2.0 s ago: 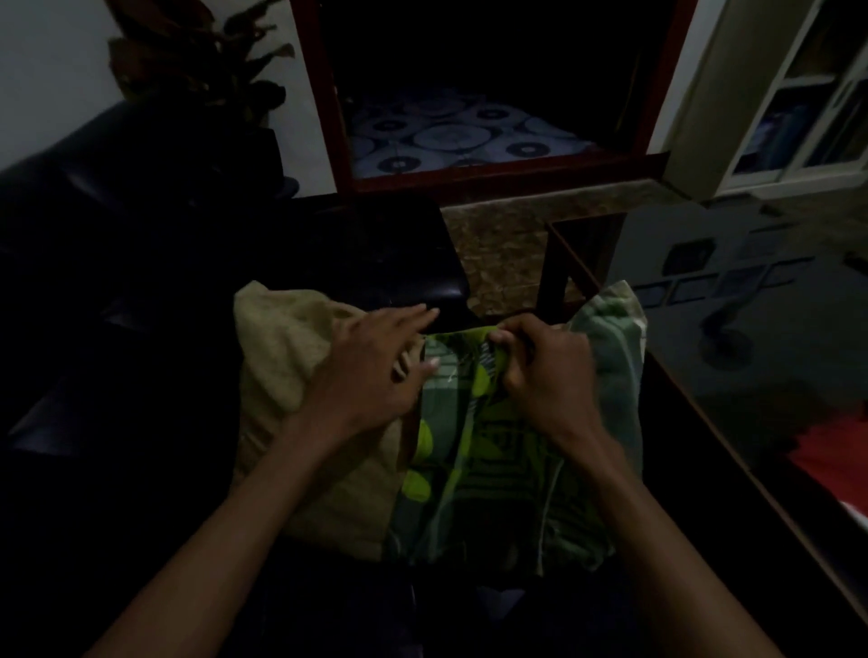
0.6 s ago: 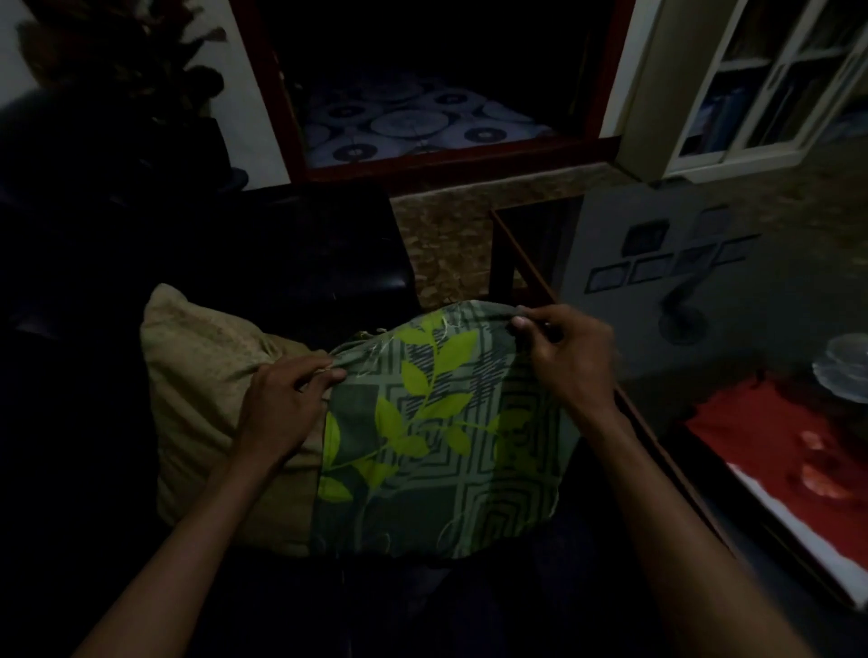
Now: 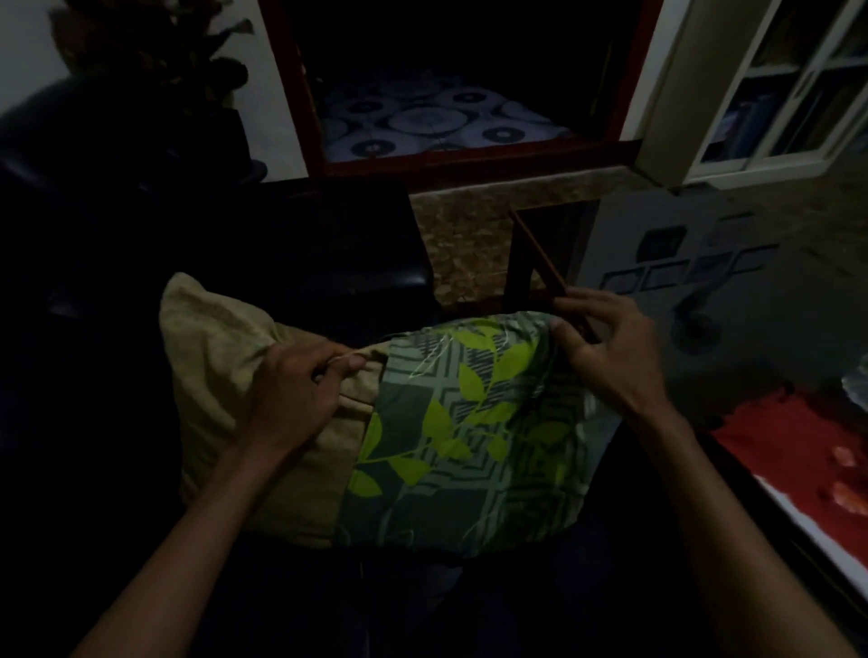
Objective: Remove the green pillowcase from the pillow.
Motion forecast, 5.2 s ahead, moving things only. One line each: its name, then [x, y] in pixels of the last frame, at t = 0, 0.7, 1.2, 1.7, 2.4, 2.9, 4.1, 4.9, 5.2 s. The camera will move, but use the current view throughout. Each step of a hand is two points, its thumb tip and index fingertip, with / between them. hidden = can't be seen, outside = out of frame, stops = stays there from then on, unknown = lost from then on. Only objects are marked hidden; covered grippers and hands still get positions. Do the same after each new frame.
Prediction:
beige pillow: [325, 434] [313, 438] [317, 419] [341, 456] [367, 425] [379, 405] [356, 389] [370, 391] [371, 395]
green leaf-patterned pillowcase: [468, 434] [471, 446] [531, 384] [543, 430] [553, 459] [507, 476] [463, 474] [464, 512] [464, 511]
left hand: [353, 355]/[355, 356] [372, 346]/[387, 354] [335, 321]/[354, 313] [436, 378]/[418, 362] [413, 366]/[418, 365] [415, 336]/[405, 322] [462, 357]/[441, 340] [469, 370]/[451, 340] [365, 410]/[350, 362]
right hand: [549, 323]/[551, 307] [499, 333]/[505, 345] [602, 295]/[603, 313] [570, 332]/[562, 342] [629, 369]/[623, 390] [507, 432]/[558, 375] [525, 515]/[533, 510] [491, 524]/[500, 500] [433, 510]/[505, 420]

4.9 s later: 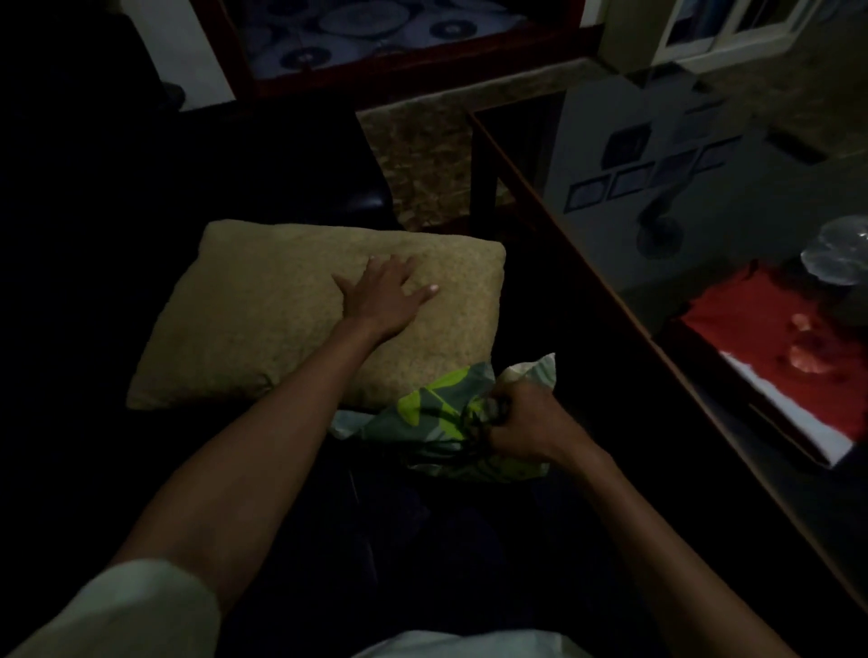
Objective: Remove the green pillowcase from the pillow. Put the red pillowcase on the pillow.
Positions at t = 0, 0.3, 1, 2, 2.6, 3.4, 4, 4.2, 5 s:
beige pillow: [332, 315] [335, 319] [276, 361] [259, 342] [298, 357] [301, 330] stops
green leaf-patterned pillowcase: [448, 423] [446, 423] [465, 324] [439, 359] [643, 281] outside outside outside outside
left hand: [438, 285]/[416, 257] [333, 338]/[310, 292] [342, 292]/[321, 317] [230, 309]/[245, 290] [413, 322]/[387, 292] [852, 362]/outside outside outside outside
right hand: [475, 430]/[481, 408] [417, 425]/[480, 331] [458, 313]/[500, 287] [557, 352]/[559, 346] [664, 252]/[634, 229] outside outside outside outside

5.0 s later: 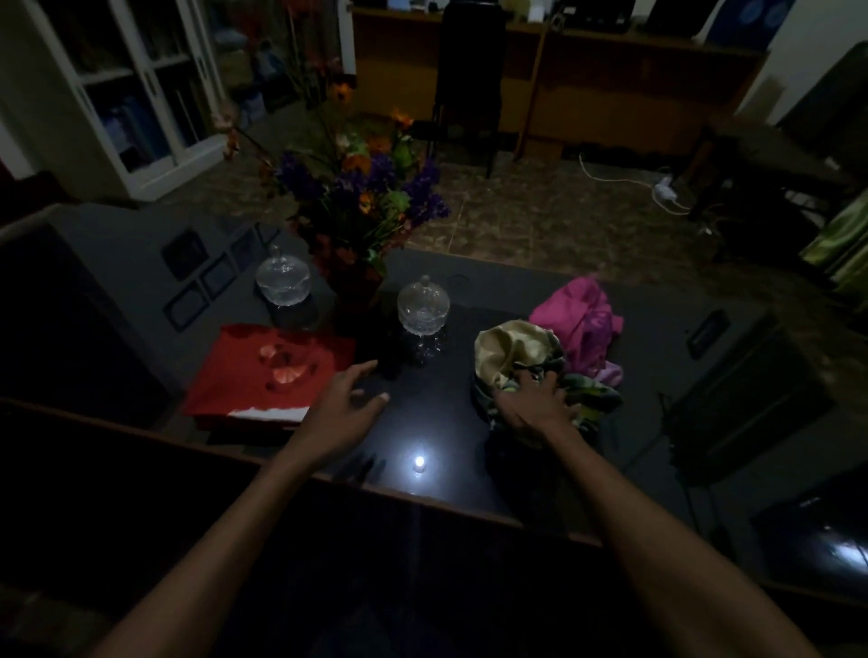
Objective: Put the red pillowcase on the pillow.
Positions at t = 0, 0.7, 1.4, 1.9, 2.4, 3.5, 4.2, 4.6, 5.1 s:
red cat-print pillowcase: [271, 373] [267, 375] [123, 382] outside outside outside outside outside outside
left hand: [384, 396]/[375, 360] [216, 418]/[207, 382] [82, 353]/[177, 348] outside/[12, 508] outside outside outside outside outside
right hand: [498, 392]/[521, 372] [309, 392]/[348, 376] [185, 434]/[150, 408] [76, 398]/[63, 426] [16, 463]/outside outside [53, 470]/[30, 442] [154, 535]/[144, 537] outside

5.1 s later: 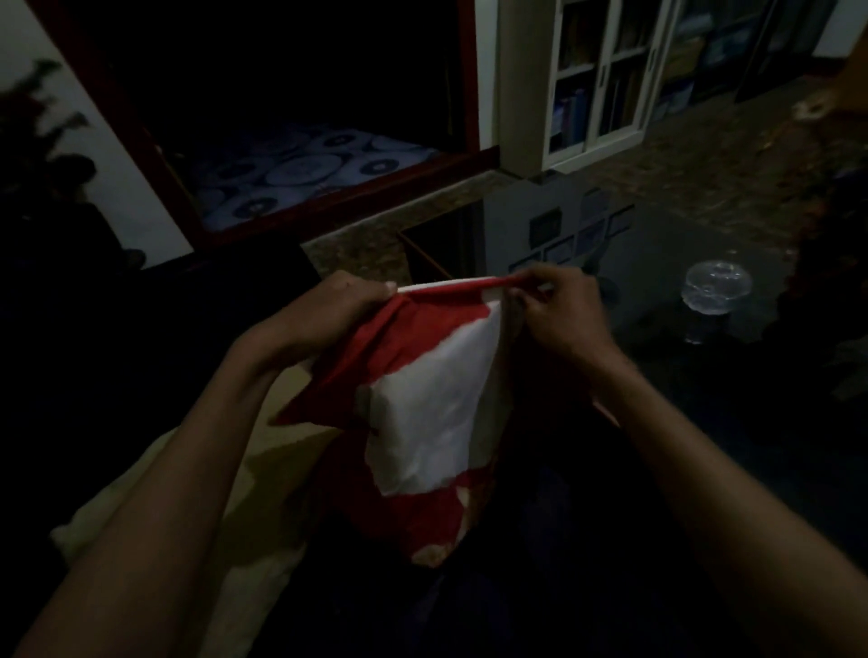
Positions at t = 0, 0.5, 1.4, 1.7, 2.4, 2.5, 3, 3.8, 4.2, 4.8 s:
red cat-print pillowcase: [420, 400] [449, 406] [397, 365] [333, 308] [332, 302] [343, 317] [416, 369] [360, 391] [344, 414] [430, 335]
left hand: [397, 283]/[381, 325] [437, 286]/[459, 314] [283, 135]/[311, 184] outside/[138, 49] [92, 27]/outside [138, 105]/[107, 45] [362, 418]/[348, 369] [292, 273]/[292, 274] [246, 306]/[249, 314] [446, 236]/[408, 157]
right hand: [513, 291]/[505, 280] [487, 329]/[476, 320] [463, 368]/[479, 320] [420, 203]/[399, 177] [417, 59]/[405, 91] [412, 88]/[399, 120] [422, 165]/[412, 177] [414, 329]/[420, 296] [425, 393]/[430, 368] [420, 166]/[398, 153]

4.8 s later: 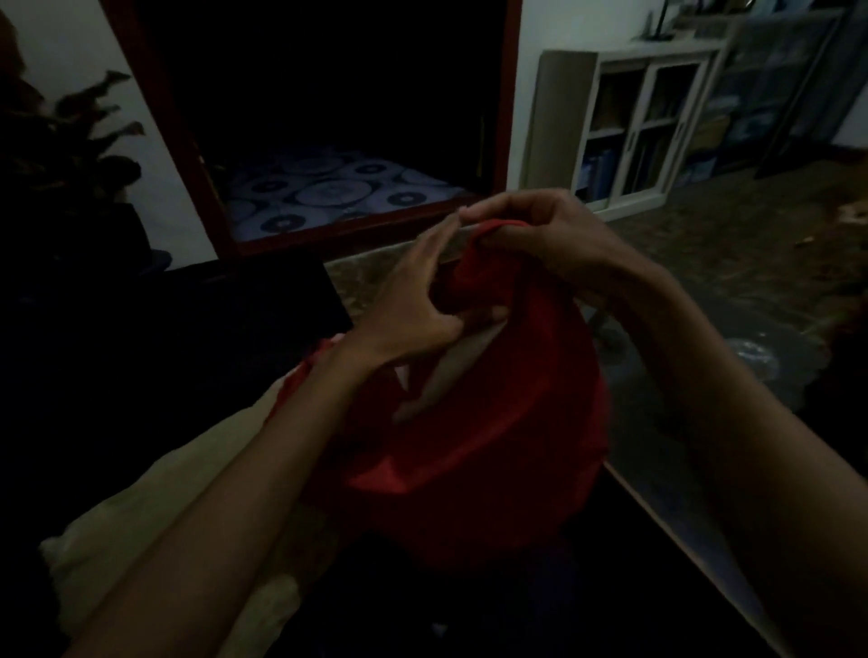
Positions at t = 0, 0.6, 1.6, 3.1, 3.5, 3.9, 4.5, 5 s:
red cat-print pillowcase: [475, 400] [517, 292] [474, 385] [456, 441] [444, 443] [445, 418] [521, 437] [552, 416]
left hand: [501, 303]/[470, 221] [436, 169]/[431, 163] [406, 276]/[421, 285] [358, 382]/[350, 369] [352, 423]/[339, 381] [496, 430]/[499, 414] [469, 445]/[424, 408] [490, 447]/[450, 385]
right hand: [485, 234]/[467, 221] [629, 247]/[677, 202] [580, 336]/[562, 358] [585, 388]/[587, 352] [561, 388]/[532, 360] [540, 353]/[519, 314] [528, 362]/[543, 296] [603, 335]/[628, 295]

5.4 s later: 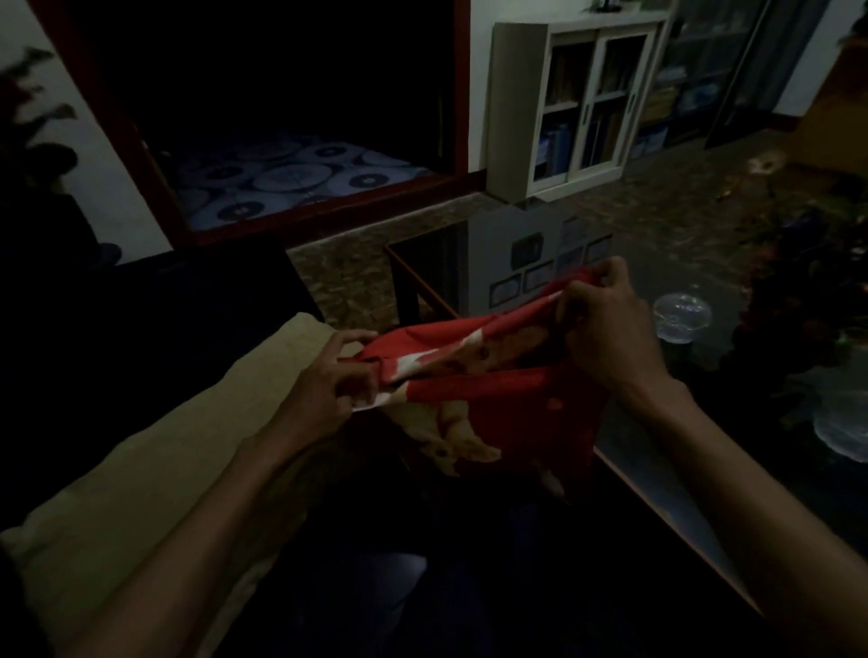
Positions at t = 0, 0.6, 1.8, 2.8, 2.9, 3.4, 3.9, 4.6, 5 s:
red cat-print pillowcase: [481, 387] [464, 392] [370, 100] [308, 354] [282, 373] [224, 415] [253, 364] [279, 389] [265, 392]
left hand: [378, 397]/[377, 401] [379, 391]/[368, 351] [251, 87]/[253, 48] [221, 399]/[230, 400] [190, 442]/[202, 440] [113, 497]/[99, 478] [178, 390]/[150, 373] [197, 436]/[177, 422] [151, 453]/[161, 461]
right hand: [571, 322]/[563, 313] [542, 420]/[544, 318] [463, 101]/[466, 49] [367, 394]/[385, 351] [341, 399]/[358, 354] [321, 409]/[318, 374] [350, 377]/[348, 341] [339, 468]/[340, 421] [293, 425]/[331, 433]

